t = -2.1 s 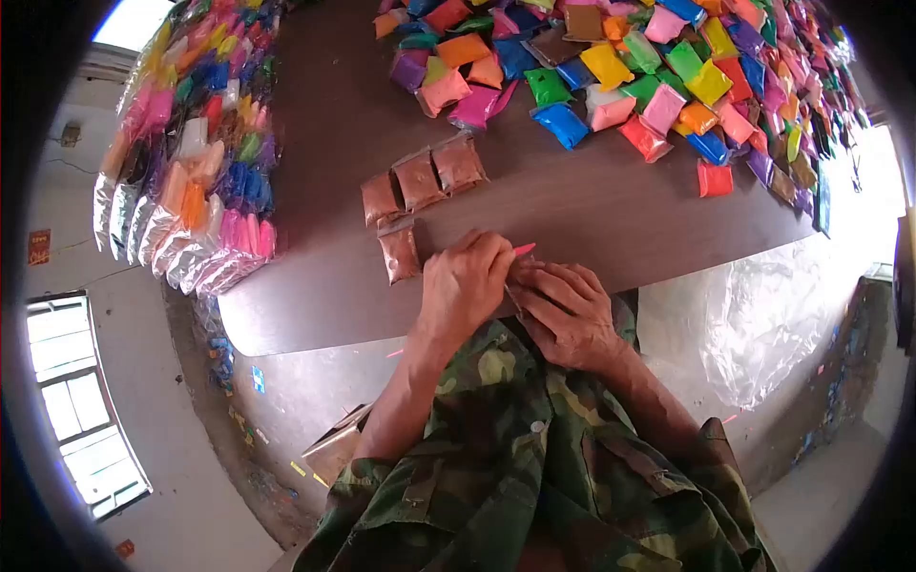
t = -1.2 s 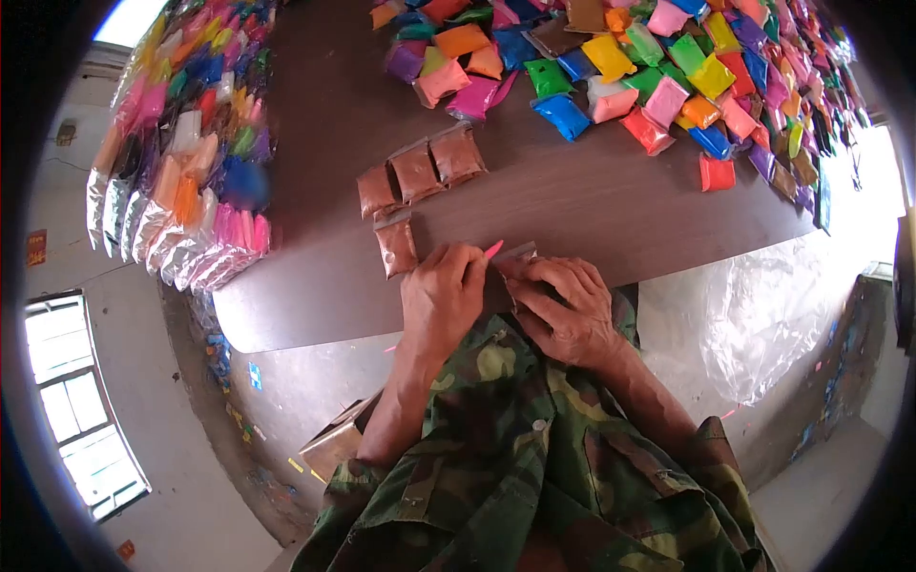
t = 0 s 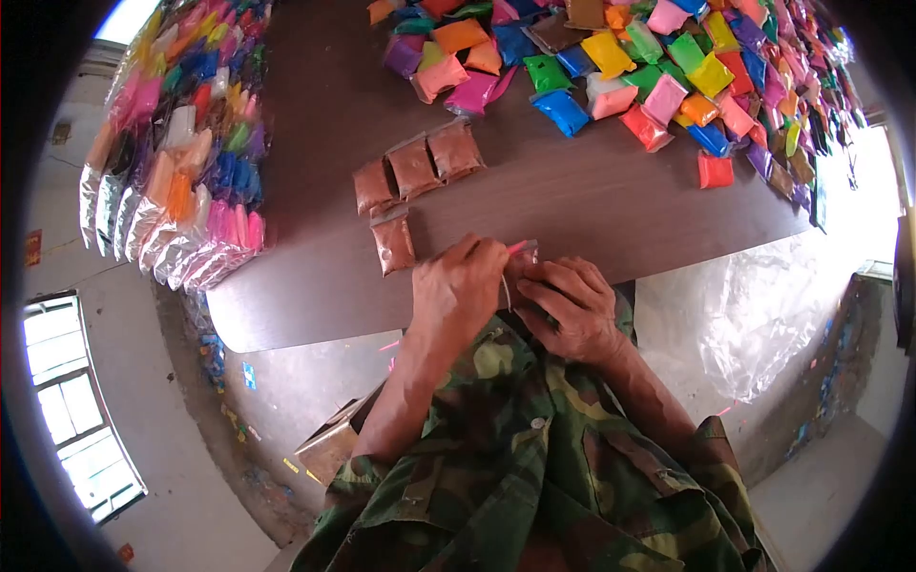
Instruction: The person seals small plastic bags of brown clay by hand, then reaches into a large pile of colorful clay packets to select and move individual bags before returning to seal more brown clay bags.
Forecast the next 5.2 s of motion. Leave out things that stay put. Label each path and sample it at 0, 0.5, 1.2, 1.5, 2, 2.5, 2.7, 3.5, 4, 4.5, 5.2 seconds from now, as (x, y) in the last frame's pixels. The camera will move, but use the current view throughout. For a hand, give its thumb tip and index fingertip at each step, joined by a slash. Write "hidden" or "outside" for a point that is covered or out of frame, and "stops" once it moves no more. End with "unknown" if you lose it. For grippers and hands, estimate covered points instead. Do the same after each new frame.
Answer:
small pink plastic tool: (517, 247) (531, 245) (509, 254) (493, 243) (498, 265) (492, 271) (471, 252) (471, 270) (483, 269) (493, 267) (483, 265)
reddish-brown clay bag: (520, 272) (523, 272) (520, 272) (517, 270) (518, 267) (512, 271) (500, 273) (498, 280) (512, 273) (515, 270) (508, 267)
left hand: (498, 260)/(497, 256) (514, 248)/(512, 242) (495, 265)/(490, 260) (482, 254)/(477, 250) (485, 282)/(482, 280) (475, 283)/(473, 282) (463, 270)/(458, 271) (461, 284)/(457, 283) (476, 285)/(473, 284) (485, 287)/(485, 279) (479, 285)/(476, 277)
right hand: (525, 302)/(527, 286) (526, 299)/(527, 284) (523, 303)/(525, 284) (521, 304)/(520, 281) (521, 309)/(515, 283) (513, 295)/(515, 271) (511, 292)/(512, 269) (517, 281)/(515, 258) (522, 284)/(531, 254) (521, 285)/(531, 258) (526, 293)/(525, 268)

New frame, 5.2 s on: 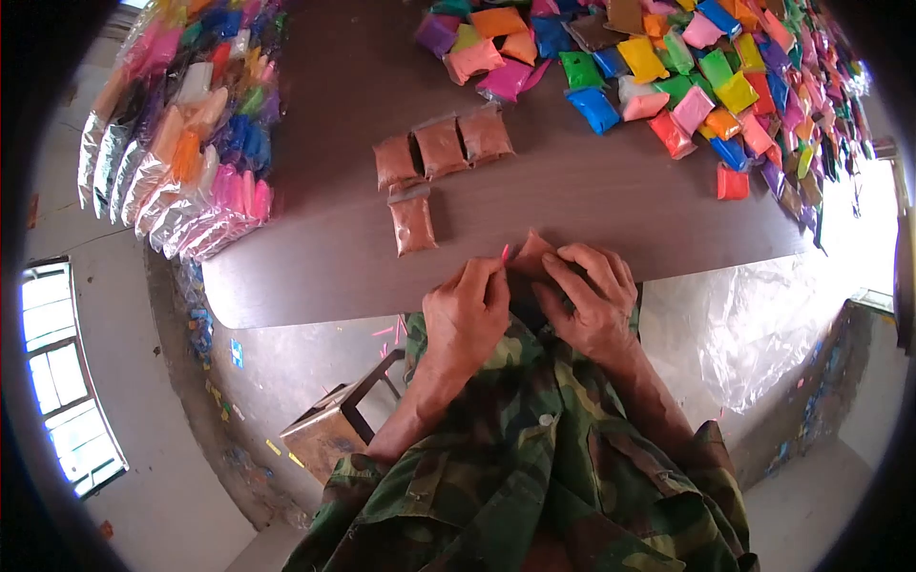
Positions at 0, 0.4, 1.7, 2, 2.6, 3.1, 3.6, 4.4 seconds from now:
small pink plastic tool: (505, 253) (503, 245) (523, 244) (563, 251) (539, 221) (562, 211) (556, 232) (541, 234)
reddish-brown clay bag: (531, 257) (532, 257) (550, 257) (564, 243) (563, 242) (568, 242) (569, 246) (559, 244)
left hand: (499, 273)/(498, 265) (501, 264)/(501, 256) (510, 263)/(509, 252) (548, 266)/(551, 254) (529, 234)/(531, 228) (554, 219)/(552, 212) (540, 244)/(541, 238) (526, 250)/(524, 240)
right hand: (546, 285)/(550, 259) (547, 283)/(553, 259) (570, 267)/(573, 255) (592, 240)/(598, 230) (590, 242)/(596, 238) (590, 242)/(597, 237) (590, 241)/(596, 237) (592, 246)/(582, 230)

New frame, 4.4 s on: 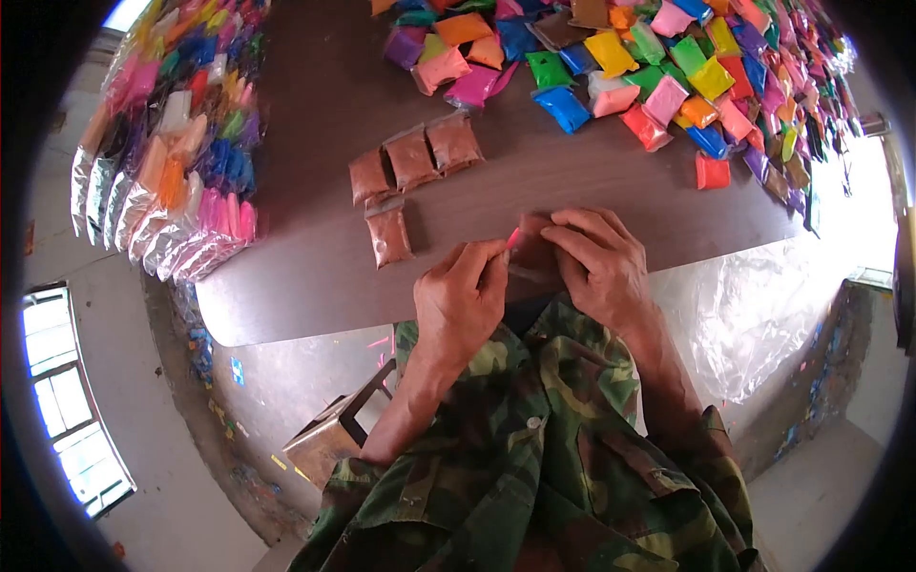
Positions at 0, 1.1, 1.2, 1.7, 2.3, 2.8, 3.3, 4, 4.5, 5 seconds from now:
small pink plastic tool: (512, 239) (507, 215) (493, 212) (464, 246) (295, 252) stops
reddish-brown clay bag: (532, 247) (520, 233) (516, 232) (519, 228) (420, 232) (395, 231) (393, 232) (382, 236) stops
left hand: (499, 255)/(496, 246) (493, 228)/(492, 226) (483, 227)/(482, 224) (451, 264)/(451, 260) (296, 265)/(292, 261) stops
right hand: (567, 246)/(554, 231) (534, 255)/(537, 232) (536, 256)/(539, 229) (531, 251)/(536, 226) (415, 262)/(417, 236) (368, 277)/(380, 241) (369, 270)/(368, 241) (376, 280)/(378, 233) (564, 202)/(574, 181) (731, 161)/(740, 155)

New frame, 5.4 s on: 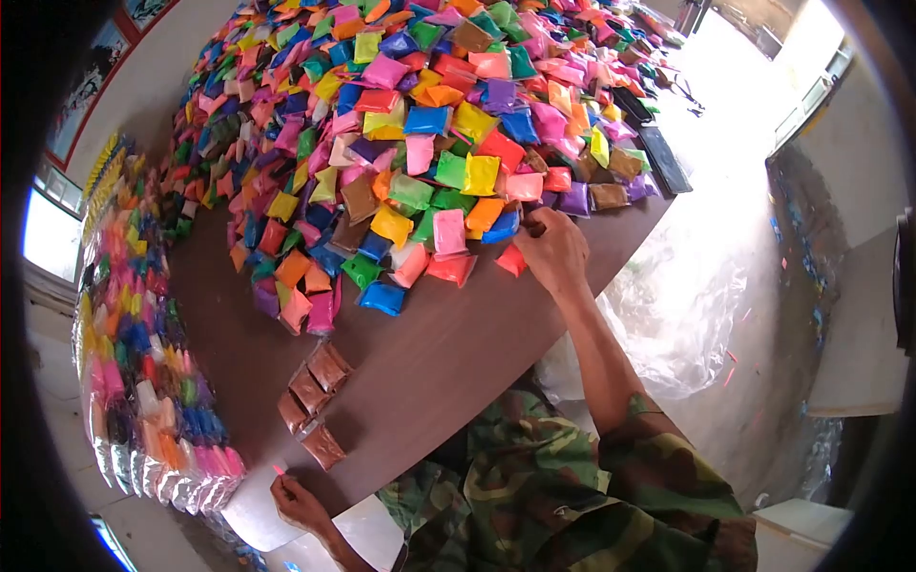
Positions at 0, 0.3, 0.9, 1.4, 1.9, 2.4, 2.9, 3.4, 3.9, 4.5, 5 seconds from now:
tan clay packet: (535, 220) (542, 216) (594, 226) (600, 215) stops
tan clay packet: hidden hidden hidden hidden hidden hidden (346, 102) (346, 102) (344, 103) (496, 102) (614, 174)
pink clay packet: (448, 232) (448, 232) (448, 232) (448, 232) (436, 210) (468, 240) (468, 240) (468, 240) hidden hidden hidden
right hand: (522, 229)/(532, 225) (546, 232)/(548, 231) (615, 227)/(614, 216) (501, 284)/(532, 225) (432, 193)/(465, 132) (339, 98)/(367, 56) (375, 68)/(388, 42) (383, 125)/(385, 108) (335, 119)/(339, 83) (510, 104)/(512, 89) (630, 181)/(628, 167)

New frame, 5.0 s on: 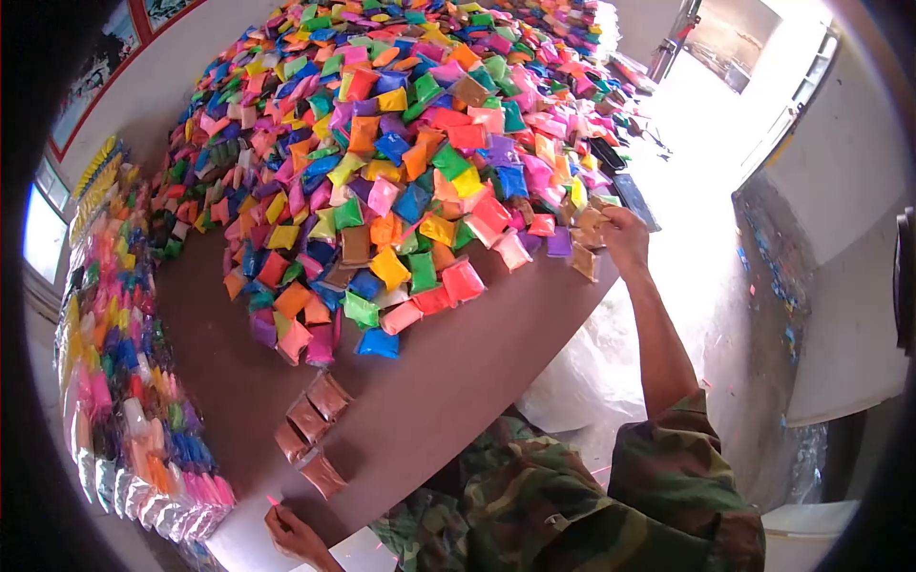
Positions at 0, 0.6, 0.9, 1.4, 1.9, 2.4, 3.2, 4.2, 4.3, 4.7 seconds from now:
tan clay packet: hidden hidden hidden hidden hidden hidden (279, 172) (256, 192) hidden hidden
right hand: (606, 224)/(604, 212) (538, 231)/(537, 224) (422, 233)/(441, 223) (369, 140)/(376, 149) (327, 85)/(329, 95) (283, 90)/(292, 93) (289, 174)/(286, 166) (240, 180)/(256, 196) (230, 202)/(256, 199) (247, 226)/(262, 212)

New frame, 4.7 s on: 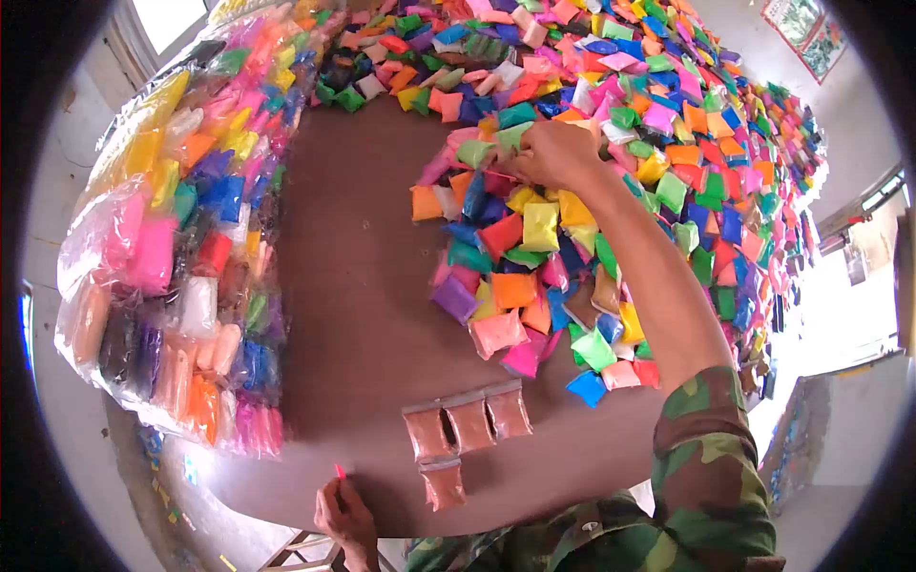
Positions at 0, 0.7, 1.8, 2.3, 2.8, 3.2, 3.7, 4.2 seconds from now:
reddish-brown clay bag: (504, 166) (624, 307) (622, 432) (617, 431) (617, 431) (618, 431) (599, 432) (559, 461)
tan clay packet: hidden hidden (667, 425) (642, 421) (737, 379) (719, 385) stops
right hand: (513, 161)/(532, 158) (641, 314)/(634, 309) (685, 403)/(661, 410) (649, 437)/(667, 408) (736, 393)/(750, 383) (647, 440)/(656, 426) (606, 464)/(622, 448) (566, 496)/(574, 473)

